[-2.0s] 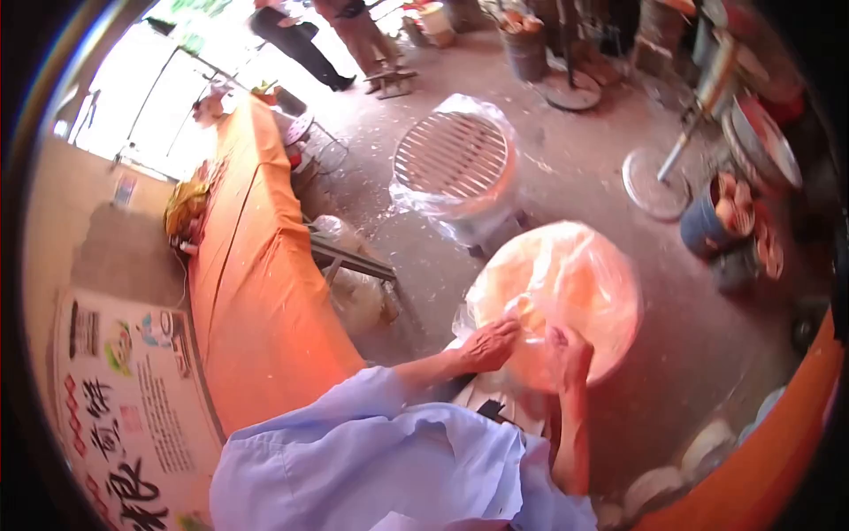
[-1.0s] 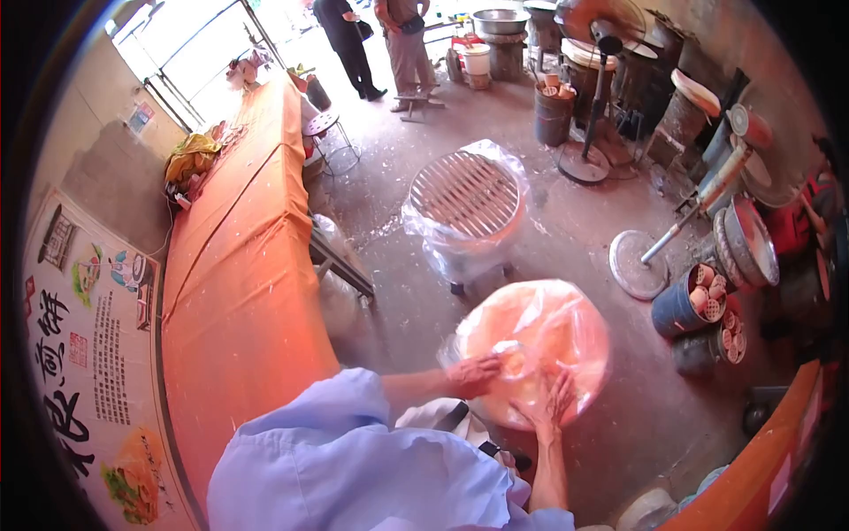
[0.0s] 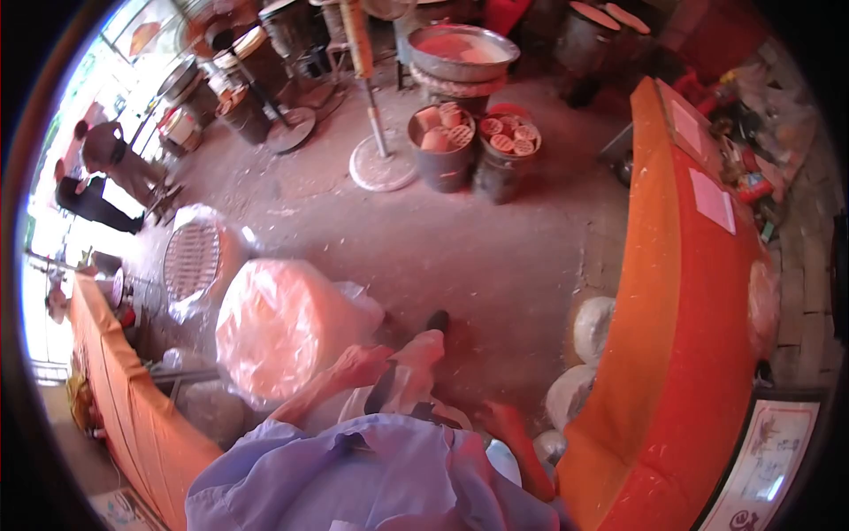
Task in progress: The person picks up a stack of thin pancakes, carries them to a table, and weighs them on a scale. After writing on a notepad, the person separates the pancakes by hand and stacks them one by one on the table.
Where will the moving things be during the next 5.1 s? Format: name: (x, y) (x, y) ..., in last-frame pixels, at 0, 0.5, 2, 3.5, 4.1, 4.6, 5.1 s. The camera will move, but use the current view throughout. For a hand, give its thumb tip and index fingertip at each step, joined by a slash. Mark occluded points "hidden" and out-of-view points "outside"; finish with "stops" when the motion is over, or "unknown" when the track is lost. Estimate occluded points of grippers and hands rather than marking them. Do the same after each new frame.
left hand: (388, 366)/(392, 353) (444, 249)/(445, 243) (562, 98)/(561, 97) (622, 48)/(620, 50) (647, 44)/(646, 44) (641, 28)/(640, 31) (639, 22)/(641, 24)
right hand: (480, 414)/(486, 401) (538, 393)/(539, 394) (637, 155)/(637, 157) (652, 96)/(655, 101) (663, 49)/(663, 51) (655, 38)/(654, 40) (656, 29)/(656, 31)

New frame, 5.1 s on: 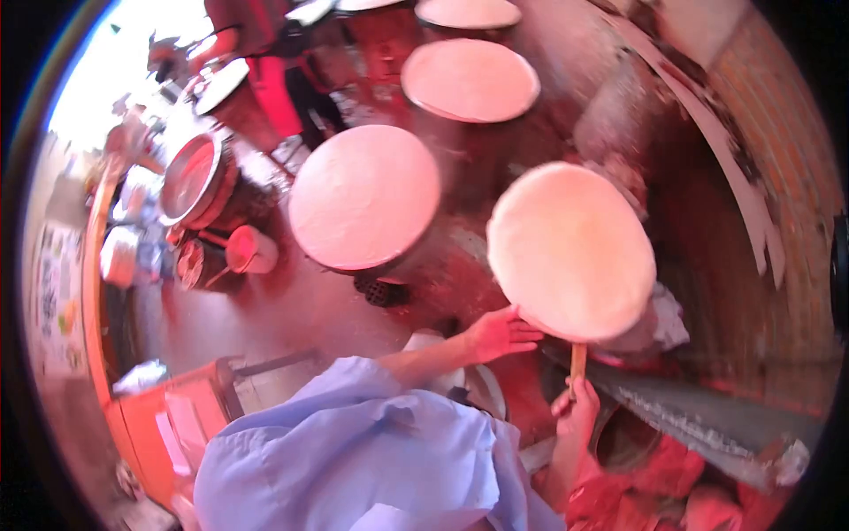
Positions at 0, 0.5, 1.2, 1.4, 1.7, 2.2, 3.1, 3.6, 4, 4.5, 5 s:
stack of thin round pancakes: (570, 251) (575, 250) (572, 255) (572, 254) (575, 254) (573, 256) (464, 293) (300, 304) (222, 304) (175, 276) (145, 286)
flat wooden stick: (578, 361) (558, 365) (558, 365) (558, 365) (558, 365) (558, 365) (558, 365) (558, 365) (558, 365) hidden hidden
left hand: (514, 303)/(535, 315) (509, 257)/(537, 267) (484, 221)/(526, 224) (489, 204)/(530, 212) (496, 181)/(538, 201) (528, 173)/(555, 197) (327, 292)/(363, 281) (200, 343)/(210, 326) (164, 355)/(167, 338) (139, 320)/(142, 307) (121, 325)/(124, 314)
right hand: (582, 377)/(570, 382) (586, 360)/(580, 358) (638, 323)/(625, 299) (639, 319)/(626, 294) (635, 327)/(624, 303) (635, 328)/(623, 303) (583, 307)/(545, 288) (312, 273)/(300, 272) (211, 241)/(209, 261) (169, 213)/(168, 231) (126, 234)/(129, 250)

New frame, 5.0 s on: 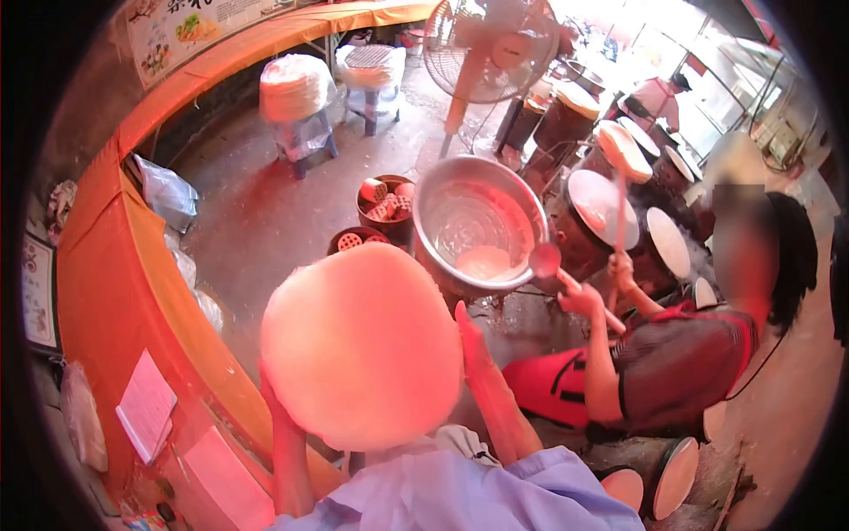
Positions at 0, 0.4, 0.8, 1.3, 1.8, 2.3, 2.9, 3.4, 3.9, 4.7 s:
stack of thin round pancakes: (361, 346) (306, 265) (249, 215) (215, 152) (263, 88) (315, 45) (375, 34) (424, 27) (460, 32) (495, 46)
left hand: (262, 364)/(282, 345) (223, 294)/(240, 280) (190, 247)/(203, 237) (172, 175)/(186, 173) (224, 94)/(237, 93) (286, 42)/(297, 45) (354, 29)/(365, 34) (408, 21)/(417, 29) (455, 23)/(462, 31) (495, 42)/(499, 48)
right hand: (464, 300)/(424, 307) (396, 228)/(364, 240) (314, 179)/(295, 190) (265, 132)/(253, 145) (307, 84)/(295, 90) (354, 47)/(344, 54) (410, 36)/(403, 42) (452, 29)/(448, 35) (483, 36)/(481, 42) (508, 53)/(506, 60)

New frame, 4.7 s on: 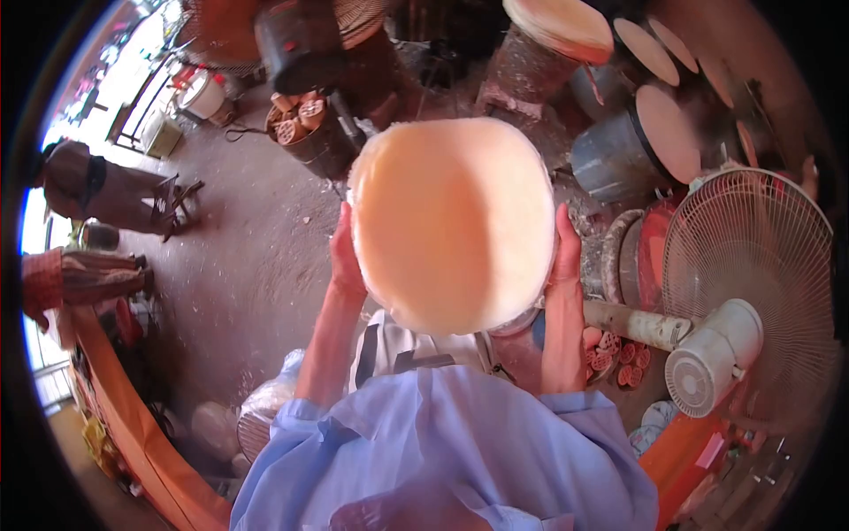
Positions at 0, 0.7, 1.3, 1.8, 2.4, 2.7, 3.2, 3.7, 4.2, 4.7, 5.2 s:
stack of thin round pancakes: (451, 224) (495, 80) outside (568, 9) (568, 9) (568, 9) (569, 4) (564, 3) (555, 2) outside (555, 7)
flat wooden stick: hidden (591, 82) (591, 82) (591, 82) (597, 61) (602, 51) (588, 79) stops
left hand: (344, 208)/(383, 197) (400, 65)/(433, 62) outside outside/(507, 3) (555, 26)/(568, 42) (534, 3)/(548, 26) outside/(548, 6) outside outside outside outside
right hand: (565, 206)/(523, 201) (576, 90)/(556, 91) outside (625, 33)/(619, 39) (601, 63)/(598, 68) (606, 54)/(604, 58) (614, 58)/(591, 57) (625, 49)/(603, 44) (630, 37)/(614, 39) unknown

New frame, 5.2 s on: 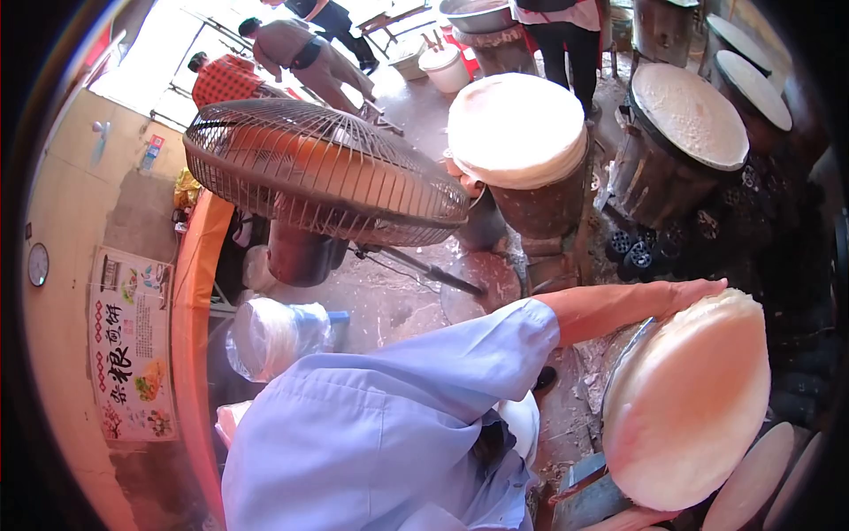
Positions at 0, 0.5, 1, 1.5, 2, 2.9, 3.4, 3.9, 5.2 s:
stack of thin round pancakes: (687, 400) (654, 415) (478, 383) (427, 376) (328, 357) (286, 251) (273, 168) (301, 95) (367, 6)
left hand: (725, 282)/(731, 315) (640, 276)/(670, 314) (425, 287)/(464, 312) (381, 309)/(413, 326) (311, 299)/(333, 317) (259, 237)/(273, 238) (250, 168)/(262, 163) unknown

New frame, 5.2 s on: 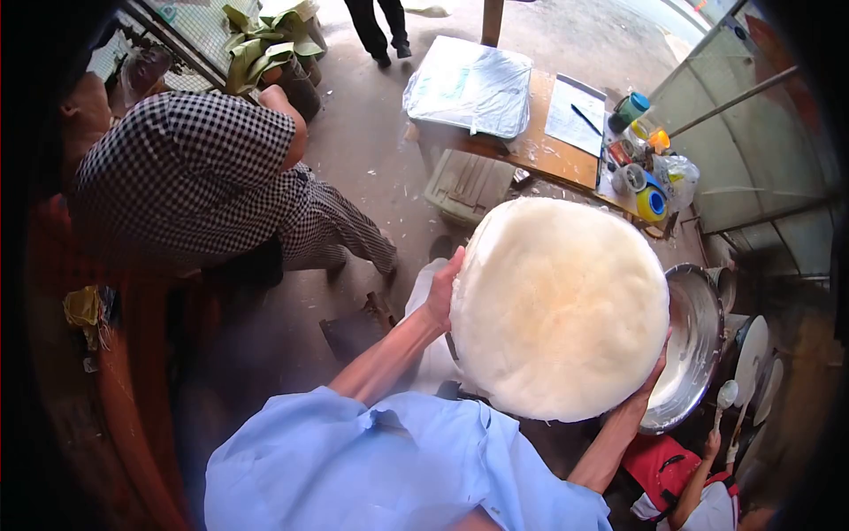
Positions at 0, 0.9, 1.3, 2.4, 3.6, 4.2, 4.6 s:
stack of thin round pancakes: (560, 309) (481, 68) (462, 87) (462, 87) (462, 87) (466, 92) (487, 127)
left hand: (461, 247)/(499, 251) (383, 39)/(410, 35) (347, 86)/(356, 100) (361, 137)/(373, 154) (399, 54)/(410, 60) (396, 44)/(407, 54) (435, 42)/(446, 54)
right hand: (670, 328)/(642, 308) (568, 30)/(541, 32) (587, 111)/(570, 131) (549, 187)/(543, 208) (536, 77)/(526, 89) (527, 84)/(523, 92) (553, 155)/(553, 157)

